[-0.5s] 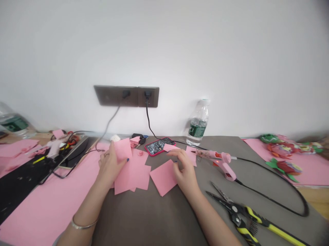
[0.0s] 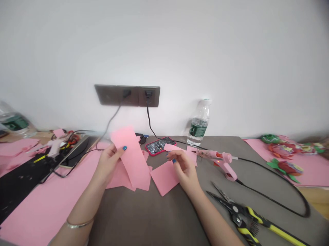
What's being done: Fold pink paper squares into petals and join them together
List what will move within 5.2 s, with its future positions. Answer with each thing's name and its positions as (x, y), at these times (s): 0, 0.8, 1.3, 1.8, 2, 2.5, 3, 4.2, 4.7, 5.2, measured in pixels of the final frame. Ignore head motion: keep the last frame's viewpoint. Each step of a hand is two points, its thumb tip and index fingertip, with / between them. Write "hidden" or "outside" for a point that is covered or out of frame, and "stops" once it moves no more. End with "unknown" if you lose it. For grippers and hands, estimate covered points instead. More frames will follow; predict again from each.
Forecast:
creased pink paper rectangle: (131, 159) (150, 178) (155, 170) (157, 174) (157, 176) (158, 178) (156, 177) (161, 186) (160, 176) (159, 164)
left hand: (129, 145)/(126, 142) (148, 162)/(151, 156) (153, 168)/(157, 165) (152, 171)/(159, 167) (152, 172)/(159, 170) (151, 170)/(156, 173) (151, 166)/(153, 172) (143, 170)/(136, 174) (153, 167)/(147, 176) (141, 157)/(149, 161)
right hand: (175, 162)/(169, 156) (157, 176)/(155, 181) (162, 168)/(165, 174) (163, 169)/(163, 169) (164, 170)/(163, 172) (162, 169)/(161, 173) (163, 168)/(164, 173) (162, 163)/(165, 172) (161, 165)/(160, 165) (168, 159)/(172, 167)

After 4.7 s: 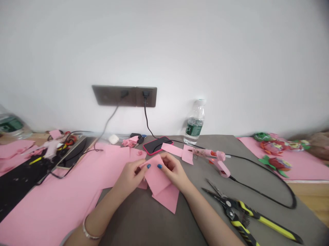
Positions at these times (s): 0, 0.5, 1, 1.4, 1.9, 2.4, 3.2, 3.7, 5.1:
creased pink paper rectangle: (157, 175) (156, 163) (154, 174) (151, 182) (149, 193) (151, 194) (150, 172) (153, 168) (165, 168)
left hand: (151, 165)/(144, 175) (138, 157)/(146, 160) (150, 172)/(152, 161) (147, 168)/(136, 176) (151, 177)/(142, 185) (152, 178)/(141, 186) (142, 164)/(133, 170) (140, 161)/(134, 168) (129, 154)/(130, 151)
right hand: (158, 163)/(157, 164) (165, 158)/(169, 166) (158, 163)/(156, 174) (171, 153)/(166, 161) (156, 171)/(151, 172) (152, 175)/(156, 182) (166, 156)/(163, 157) (177, 151)/(173, 159) (172, 152)/(171, 152)

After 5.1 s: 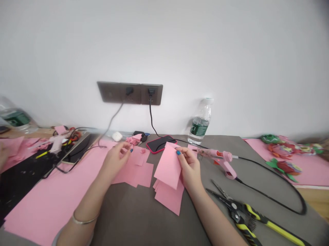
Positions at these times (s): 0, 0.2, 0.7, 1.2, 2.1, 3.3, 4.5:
creased pink paper rectangle: (169, 167) (171, 167) (171, 171) (177, 188) stops
pink paper sheet for a petal: (140, 174) (140, 175) (139, 171) (151, 172) (168, 168) (172, 159) (172, 156)
left hand: (132, 152)/(133, 149) (133, 168)/(129, 159) (131, 164)/(133, 153) (144, 156)/(144, 156) (158, 161)/(163, 164) (166, 163)/(164, 175) (168, 168)/(165, 184)
right hand: (176, 151)/(175, 151) (178, 151)/(177, 151) (178, 156)/(173, 153) (171, 164)/(168, 162) (172, 158)/(167, 162) (169, 158)/(172, 162) (172, 156)/(175, 170)

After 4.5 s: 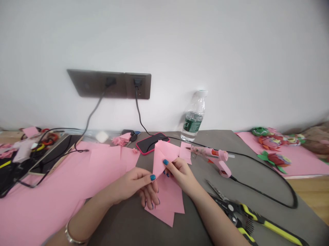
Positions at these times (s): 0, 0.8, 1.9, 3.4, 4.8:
pink paper sheet for a petal: (164, 158) (161, 160) (164, 157) (155, 161) (152, 163)
left hand: (159, 174)/(156, 192) (160, 172)/(161, 185) (158, 172)/(155, 192) (158, 169)/(159, 176) (152, 164)/(152, 172)
right hand: (163, 159)/(167, 173) (162, 163)/(164, 177) (161, 162)/(167, 178) (157, 165)/(158, 171) (161, 163)/(161, 174)

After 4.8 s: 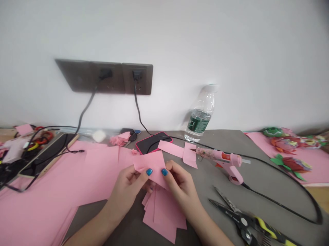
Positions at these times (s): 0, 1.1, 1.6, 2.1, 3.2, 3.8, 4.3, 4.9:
pink paper sheet for a petal: (153, 168) (154, 168) (153, 169) (147, 175) (157, 179) (158, 182) stops
left hand: (153, 169)/(153, 178) (150, 166)/(153, 186) (152, 168)/(153, 198) (156, 178)/(153, 185) (151, 172)/(154, 175) (153, 173)/(157, 172) stops
right hand: (163, 169)/(163, 181) (167, 166)/(168, 180) (166, 167)/(168, 181) (161, 173)/(166, 188) (164, 167)/(167, 172) (169, 165)/(169, 171) (172, 164)/(175, 179) (173, 164)/(174, 174)

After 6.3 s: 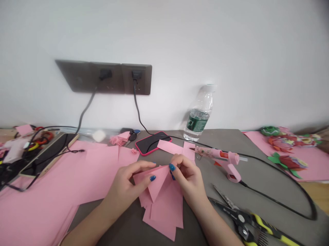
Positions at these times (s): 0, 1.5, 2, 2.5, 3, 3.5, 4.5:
pink paper sheet for a petal: (156, 182) (162, 182) (161, 181) (163, 188) (163, 185) (161, 184) (162, 188)
left hand: (152, 174)/(156, 168) (157, 174)/(164, 174) (156, 177)/(163, 175) (155, 180)/(163, 177) (154, 181)/(161, 178) (156, 180)/(150, 194) (156, 179)/(142, 194)
right hand: (170, 162)/(172, 173) (162, 168)/(157, 165) (161, 170)/(156, 166) (165, 168)/(163, 174) (165, 165)/(164, 168) (163, 167)/(163, 172) (165, 165)/(164, 168)

